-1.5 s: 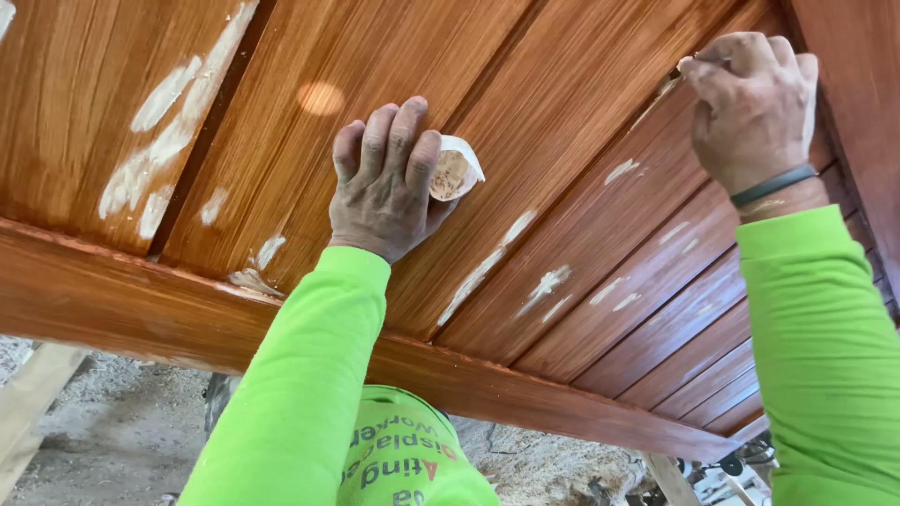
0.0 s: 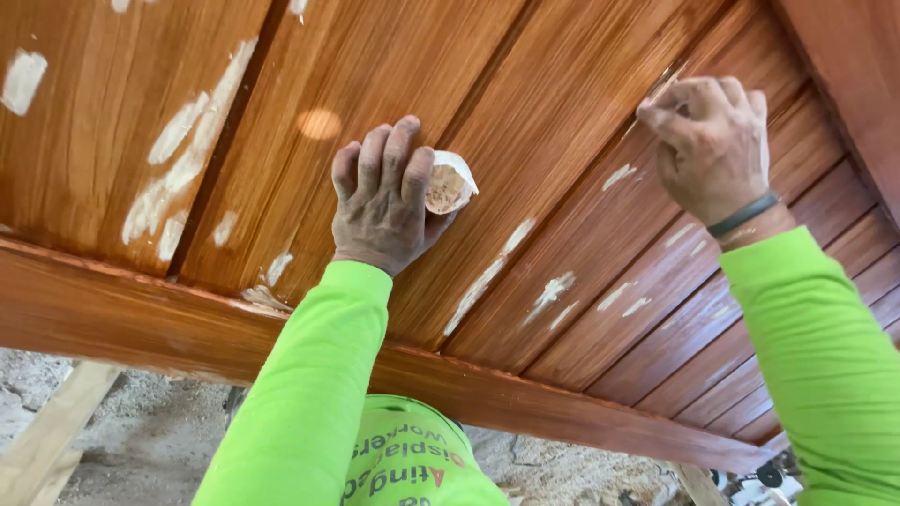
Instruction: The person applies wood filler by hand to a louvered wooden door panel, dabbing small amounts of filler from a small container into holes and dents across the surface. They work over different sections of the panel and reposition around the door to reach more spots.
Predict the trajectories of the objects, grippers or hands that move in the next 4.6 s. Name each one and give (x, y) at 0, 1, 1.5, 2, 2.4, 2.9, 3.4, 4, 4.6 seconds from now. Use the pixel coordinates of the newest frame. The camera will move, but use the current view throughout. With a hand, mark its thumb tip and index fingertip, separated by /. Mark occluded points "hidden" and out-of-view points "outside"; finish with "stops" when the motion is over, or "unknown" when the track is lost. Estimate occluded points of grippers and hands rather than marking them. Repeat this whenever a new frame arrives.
small white cup of wood filler: (446, 184) (446, 187) (450, 187) (451, 188) (450, 184) (450, 192) (442, 407) (383, 374) (329, 149)
left hand: (459, 192)/(424, 151) (464, 193)/(425, 157) (466, 193)/(427, 156) (468, 195)/(427, 156) (467, 190)/(428, 153) (461, 205)/(433, 162) (444, 420)/(446, 379) (388, 382)/(385, 357) (358, 174)/(298, 109)
right hand: (667, 115)/(646, 108) (708, 91)/(685, 67) (674, 90)/(658, 103) (658, 129)/(643, 118) (693, 74)/(688, 74) (591, 224)/(574, 217) (450, 440)/(441, 415) (421, 421)/(395, 404) (463, 48)/outside

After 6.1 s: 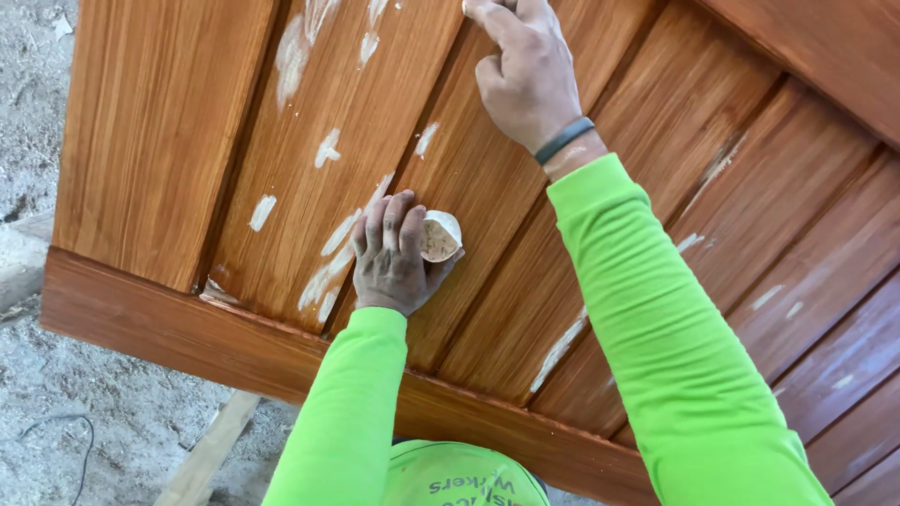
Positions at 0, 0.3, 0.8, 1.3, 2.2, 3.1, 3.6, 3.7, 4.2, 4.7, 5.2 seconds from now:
small white cup of wood filler: (439, 236) (440, 237) (442, 235) (441, 236) (442, 234) (441, 233) (445, 234) (444, 233) (459, 274) (568, 481) outside
left hand: (460, 249)/(418, 209) (460, 252)/(420, 210) (463, 245)/(422, 206) (460, 245)/(425, 208) (462, 243)/(425, 207) (463, 243)/(424, 207) (461, 245)/(433, 209) (470, 248)/(433, 209) (484, 282)/(454, 245) (567, 491)/(586, 462) outside/(729, 501)
right hand: (502, 63)/(468, 7) (485, 52)/(457, 33) (527, 83)/(503, 70) (629, 176)/(606, 142) (578, 220)/(555, 197) (593, 168)/(567, 138) (602, 250)/(594, 218) (571, 293)/(562, 266) (568, 484)/(564, 453) outside outside

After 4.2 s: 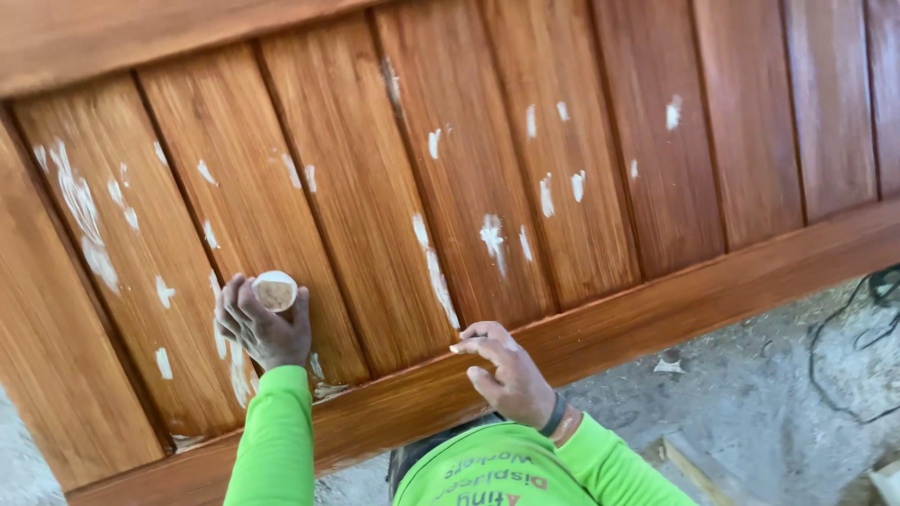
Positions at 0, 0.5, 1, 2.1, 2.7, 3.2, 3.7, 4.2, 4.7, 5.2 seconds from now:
small white cup of wood filler: (274, 292) (498, 367) (648, 289) (445, 160) stops
left hand: (302, 284)/(249, 278) (510, 376)/(494, 342) (662, 298)/(639, 278) (464, 154)/(422, 157) stops
right hand: (471, 367)/(454, 348) (540, 396)/(520, 380) (682, 310)/(667, 308) (520, 48)/(485, 33) (519, 58)/(495, 61) (510, 56)/(487, 64) (498, 55)/(489, 62) (509, 46)/(482, 53) (518, 58)/(494, 62) (511, 98)/(492, 107)

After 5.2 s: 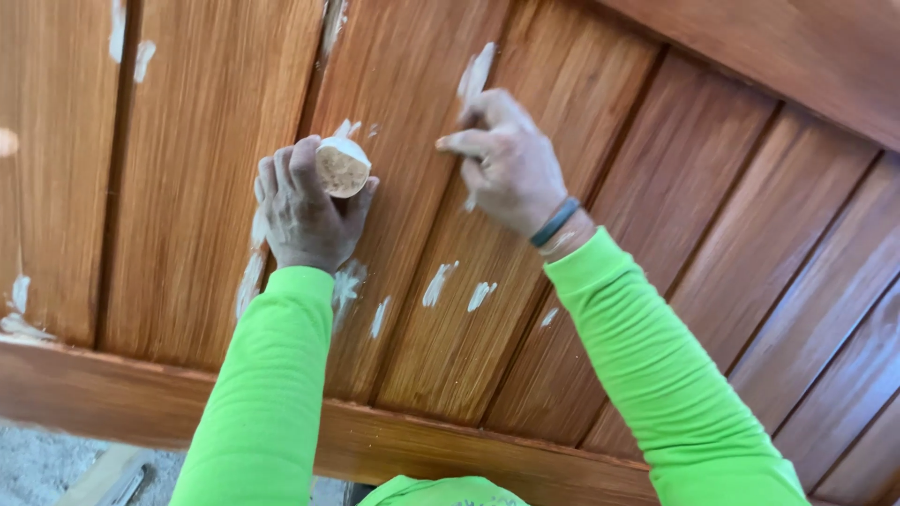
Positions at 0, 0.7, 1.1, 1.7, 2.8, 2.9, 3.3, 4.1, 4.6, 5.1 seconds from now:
small white cup of wood filler: (342, 166) (331, 174) (331, 176) (343, 173) (343, 168) (346, 168) (345, 168) (349, 170) (353, 179) (378, 230)
left hand: (372, 173)/(313, 142) (334, 178)/(312, 154) (347, 181)/(308, 157) (375, 180)/(320, 148) (377, 174)/(324, 144) (382, 175)/(326, 143) (376, 177)/(328, 145) (378, 177)/(333, 145) (375, 191)/(337, 159) (409, 233)/(361, 209)
right hand: (469, 153)/(439, 146) (364, 221)/(355, 206) (360, 215)/(339, 203) (586, 86)/(569, 40) (623, 319)/(609, 289) (592, 332)/(566, 298) (576, 321)/(554, 288) (543, 421)/(517, 397) (569, 491)/(557, 464) outside

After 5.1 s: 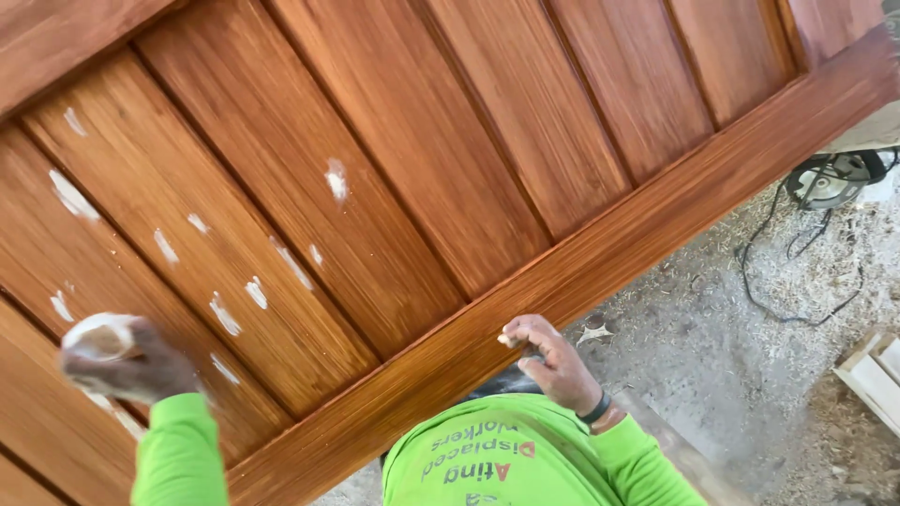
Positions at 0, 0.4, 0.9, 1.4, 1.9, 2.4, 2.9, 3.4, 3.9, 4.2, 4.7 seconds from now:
small white cup of wood filler: (100, 340) (454, 218) (440, 184) (439, 187) (437, 189) (439, 186) (442, 182) (446, 181) (441, 187) stops
left hand: (128, 319)/(67, 343) (482, 224)/(436, 202) (465, 179)/(416, 178) (464, 179)/(412, 182) (462, 184)/(412, 182) (463, 183)/(417, 178) (468, 177)/(419, 176) (469, 175)/(422, 172) (466, 180)/(417, 180) stops
right hand: (523, 356)/(507, 347) (558, 152)/(534, 131) (535, 120)/(503, 113) (545, 130)/(518, 132) (506, 113)/(471, 113) (517, 139)/(502, 148) (642, 113)/(616, 95) (650, 25)/outside outside outside outside

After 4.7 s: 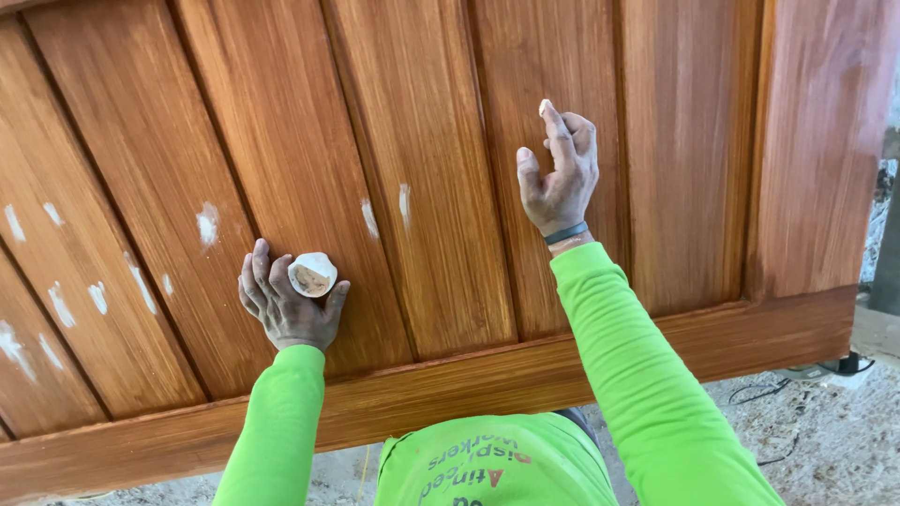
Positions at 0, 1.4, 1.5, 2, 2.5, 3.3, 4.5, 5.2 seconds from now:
right hand: (522, 149)/(541, 105) (525, 153)/(539, 107) (524, 154)/(540, 107) (510, 263)/(489, 244) (498, 341)/(478, 326) (485, 349)/(456, 335) (460, 358)/(445, 347) (446, 348)/(439, 332)

